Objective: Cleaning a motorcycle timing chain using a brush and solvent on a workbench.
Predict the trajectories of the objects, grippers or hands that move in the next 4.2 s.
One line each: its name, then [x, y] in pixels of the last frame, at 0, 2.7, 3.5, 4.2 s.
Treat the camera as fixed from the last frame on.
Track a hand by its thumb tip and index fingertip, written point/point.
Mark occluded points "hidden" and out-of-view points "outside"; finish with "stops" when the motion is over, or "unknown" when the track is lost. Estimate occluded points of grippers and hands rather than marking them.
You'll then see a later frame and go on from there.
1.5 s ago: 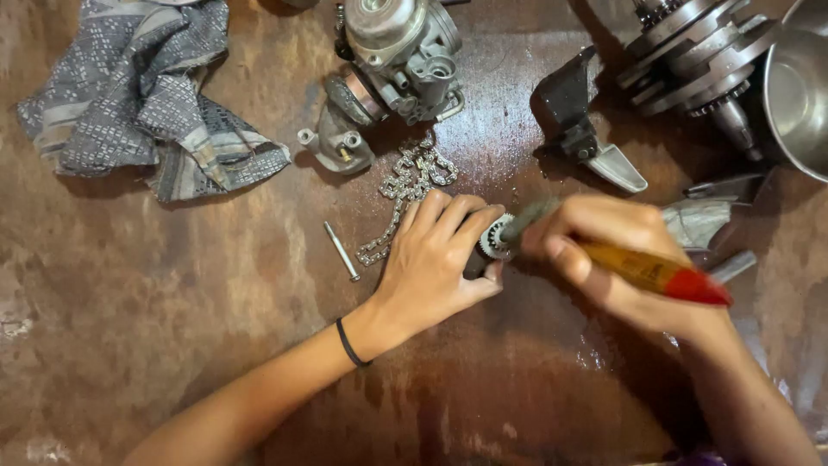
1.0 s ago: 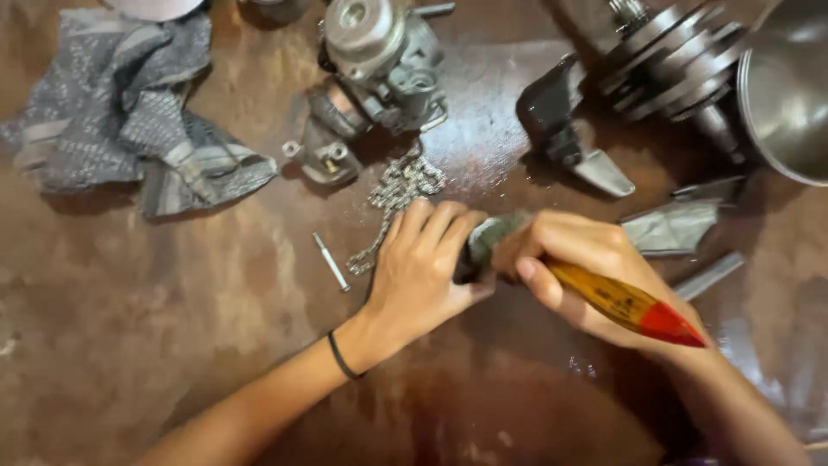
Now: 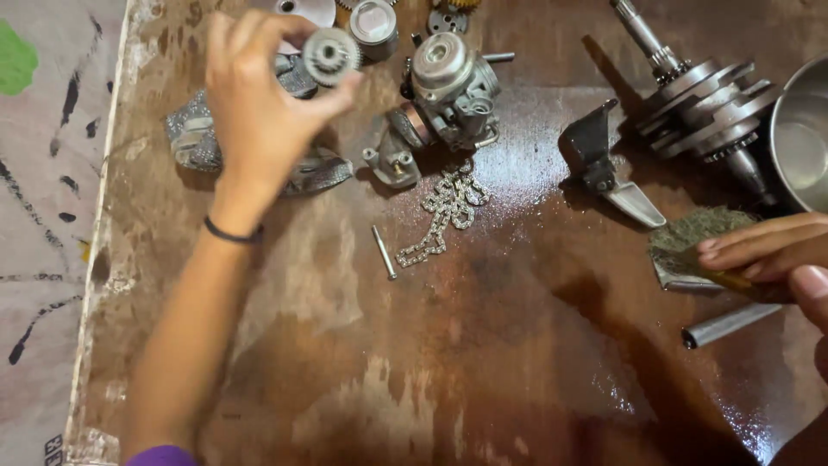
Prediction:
yellow paintbrush with red tip: [763, 282] [728, 243] [569, 288] [551, 287]
small round metal gear: [331, 56] [353, 107] stops
metal timing chain: [448, 211] [448, 211] [483, 272] [490, 269]
long thin silver bolt: [384, 252] [400, 271] [403, 243] [403, 243]
left hand: [339, 86]/[306, 49] [423, 296]/[420, 237] [488, 330]/[452, 239] [471, 337]/[454, 291]
right hand: [785, 256]/[747, 269] [648, 246]/[652, 211] [524, 304]/[514, 272] [504, 301]/[495, 267]

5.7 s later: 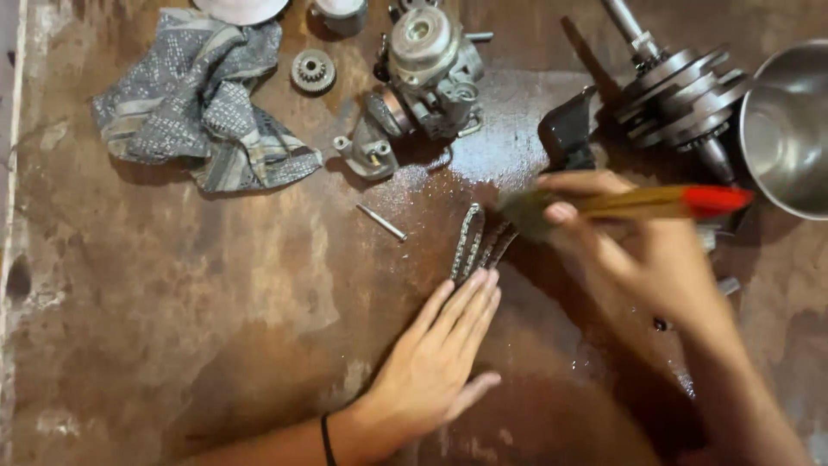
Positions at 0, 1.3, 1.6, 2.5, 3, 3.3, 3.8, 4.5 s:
yellow paintbrush with red tip: [621, 205] [564, 213] [577, 194] [615, 221] [571, 199] [555, 229] [563, 265] [538, 256]
left hand: [500, 381]/[489, 292] [513, 402]/[493, 309] [513, 402]/[490, 309] [511, 401]/[491, 309] [506, 398]/[492, 311] [503, 407]/[479, 322] [482, 384]/[476, 317] [476, 409]/[465, 335]
right hand: [562, 210]/[555, 180] [527, 210]/[522, 182] [522, 205]/[515, 179] [550, 217]/[542, 194] [528, 225]/[514, 201] [513, 255]/[500, 229] [513, 280]/[499, 249] [488, 280]/[473, 250]

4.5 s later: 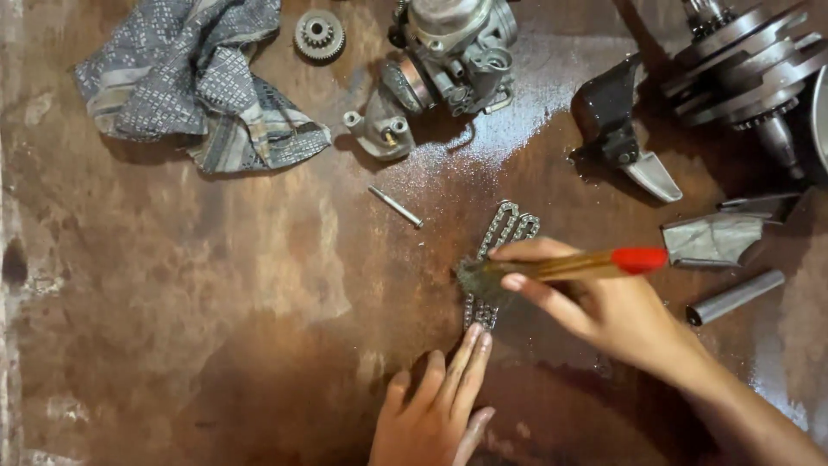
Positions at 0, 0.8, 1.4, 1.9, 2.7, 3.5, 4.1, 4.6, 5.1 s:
yellow paintbrush with red tip: [563, 268] [618, 217] [596, 204] [596, 325] [572, 257] [618, 212] hidden hidden hidden
metal timing chain: [494, 263] [494, 268] [496, 266] [498, 261] [502, 266] [504, 271] [507, 265] [497, 277] [510, 278]
left hand: [488, 414]/[477, 340] [499, 419]/[473, 391] [503, 411]/[468, 400] [504, 412]/[471, 399] [505, 416]/[467, 404] [516, 408]/[473, 405] [502, 393]/[462, 385] [486, 395]/[468, 370] [496, 389]/[485, 352]
right hand: [506, 293]/[488, 259] [550, 224]/[536, 202] [547, 231]/[533, 206] [552, 274]/[528, 259] [528, 297]/[507, 273] [570, 242]/[558, 214] unknown

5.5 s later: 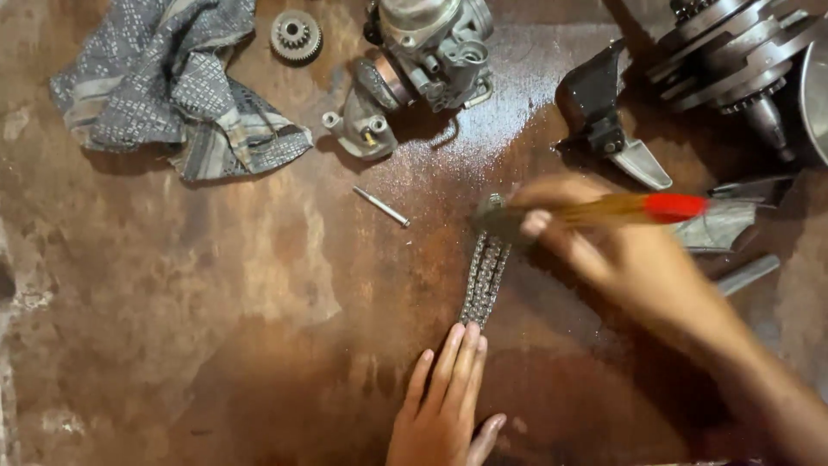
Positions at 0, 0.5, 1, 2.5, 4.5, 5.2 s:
yellow paintbrush with red tip: [593, 212] [578, 288] [580, 179] [553, 276] [603, 240] [603, 277]
left hand: [502, 420]/[474, 342] [503, 425]/[483, 346] [513, 440]/[498, 355] [513, 448]/[500, 353] [519, 440]/[502, 354] [520, 441]/[503, 354]
right hand: [534, 234]/[519, 215] [527, 281]/[506, 266] [534, 202]/[526, 184] [514, 274]/[498, 262] [541, 235]/[531, 211] [548, 234]/[536, 205]

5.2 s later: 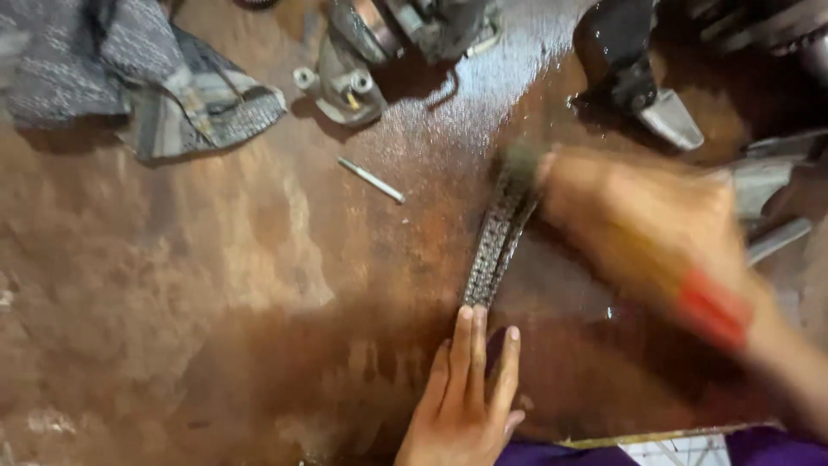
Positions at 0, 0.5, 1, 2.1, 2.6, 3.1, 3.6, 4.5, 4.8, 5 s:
yellow paintbrush with red tip: [624, 243] [541, 369] [615, 229] [664, 335] [624, 242] [577, 248] [608, 257] [649, 264] [586, 264] [556, 294]
metal timing chain: [498, 238] [500, 229] [494, 239] [502, 233] [490, 237] [488, 234] [483, 237] [482, 236] [481, 231] [482, 228]
left hand: [520, 411]/[504, 326] [519, 417]/[506, 332] [520, 423]/[505, 333] [528, 423]/[507, 330] [525, 424]/[507, 331] [526, 421]/[503, 331] [525, 404]/[495, 320] [471, 359]/[478, 307] [479, 354]/[472, 334] [478, 353]/[471, 338]
right hand: [559, 193]/[546, 158] [535, 292]/[507, 275] [557, 229]/[540, 208] [588, 312]/[570, 272] [566, 235]/[587, 197] [525, 286]/[524, 248] [546, 300]/[540, 251] [555, 288]/[557, 236] [525, 302]/[525, 256] [514, 288]/[509, 260]

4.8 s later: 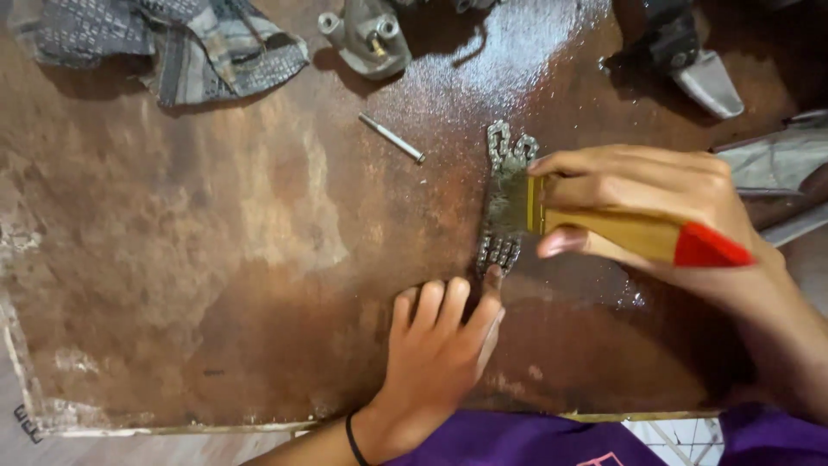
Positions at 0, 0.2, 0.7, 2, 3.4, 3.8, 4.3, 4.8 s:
yellow paintbrush with red tip: [615, 228] [580, 258] [680, 248] [688, 130] [681, 207] [603, 315] [645, 197] [697, 269]
metal timing chain: [503, 198] [504, 194] [506, 216] [517, 208] [531, 176] [546, 161] [527, 185] [541, 170]
left hand: [493, 321]/[488, 300] [492, 319]/[486, 304] [494, 321]/[492, 294] [499, 315]/[494, 287] [499, 315]/[495, 282] [498, 317]/[488, 301] [499, 317]/[493, 286] [503, 326]/[504, 267]
right hand: [547, 265]/[550, 219] [537, 251]/[534, 222] [572, 239]/[583, 202] [583, 177]/[595, 150] [571, 209]/[581, 160] [545, 259]/[563, 226] [578, 217]/[605, 177] [595, 248]/[620, 210]

